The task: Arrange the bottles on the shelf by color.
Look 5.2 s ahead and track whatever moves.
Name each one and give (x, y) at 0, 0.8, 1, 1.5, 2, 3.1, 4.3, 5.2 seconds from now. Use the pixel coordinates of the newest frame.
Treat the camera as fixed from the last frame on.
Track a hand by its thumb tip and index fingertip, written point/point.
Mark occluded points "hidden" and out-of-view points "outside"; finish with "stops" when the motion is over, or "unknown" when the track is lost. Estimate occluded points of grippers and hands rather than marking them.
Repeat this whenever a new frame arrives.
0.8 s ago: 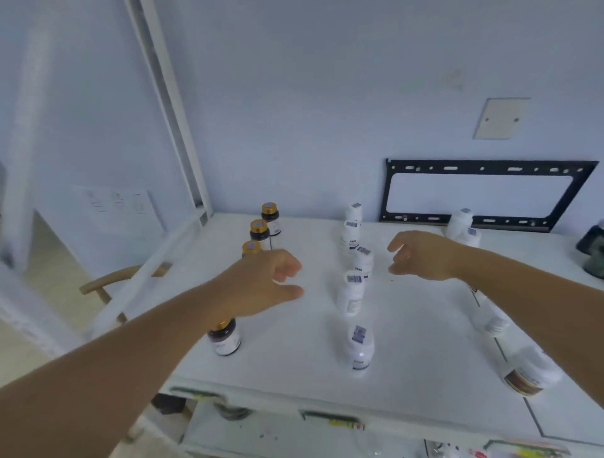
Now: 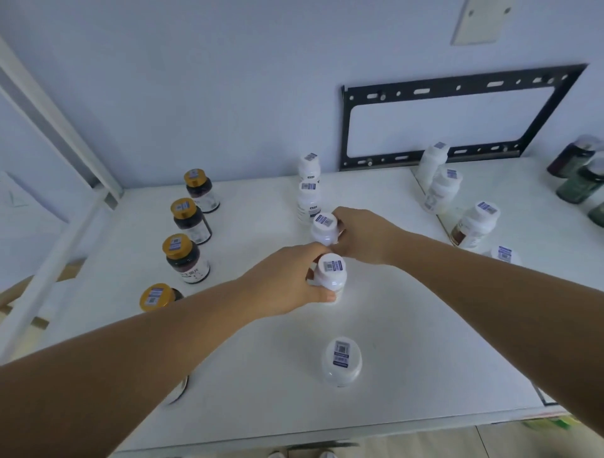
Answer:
left hand: (340, 301)/(336, 261) (324, 212)/(315, 194) (325, 212)/(313, 194) (351, 181)/(342, 159) (488, 285)/(476, 236) (468, 186)/(451, 180) (473, 181)/(457, 154) outside
right hand: (324, 252)/(332, 232) (305, 178)/(312, 159) (306, 177)/(315, 158) (390, 160)/(401, 158) (511, 230)/(505, 198) (496, 192)/(494, 181) (496, 157)/(509, 161) outside

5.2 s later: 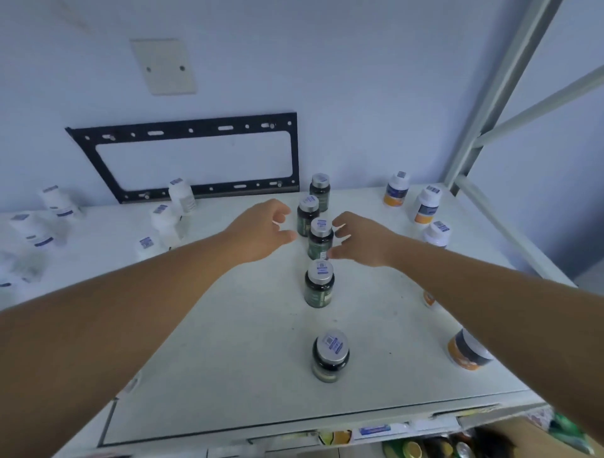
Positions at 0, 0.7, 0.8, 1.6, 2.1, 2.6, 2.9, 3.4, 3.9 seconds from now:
dark green bottle with silver cap: (308, 215) (310, 207) (310, 207) (310, 209) (316, 209) (322, 210) stops
dark green bottle with silver cap: (320, 191) (320, 191) (320, 191) (305, 179) (304, 184) stops
left hand: (295, 232)/(288, 210) (312, 220)/(308, 199) (313, 220)/(307, 198) (311, 211)/(311, 196) (354, 196)/(352, 184) (447, 244)/(441, 208) (436, 241)/(431, 220) (436, 244)/(431, 223) (420, 240)/(414, 215)
right hand: (325, 253)/(332, 224) (314, 250)/(317, 231) (314, 255)/(316, 231) (302, 187)/(312, 184) (413, 161)/(414, 169) (431, 210)/(435, 198) (421, 215)/(425, 212) (417, 220)/(418, 220) (399, 187)/(397, 174)

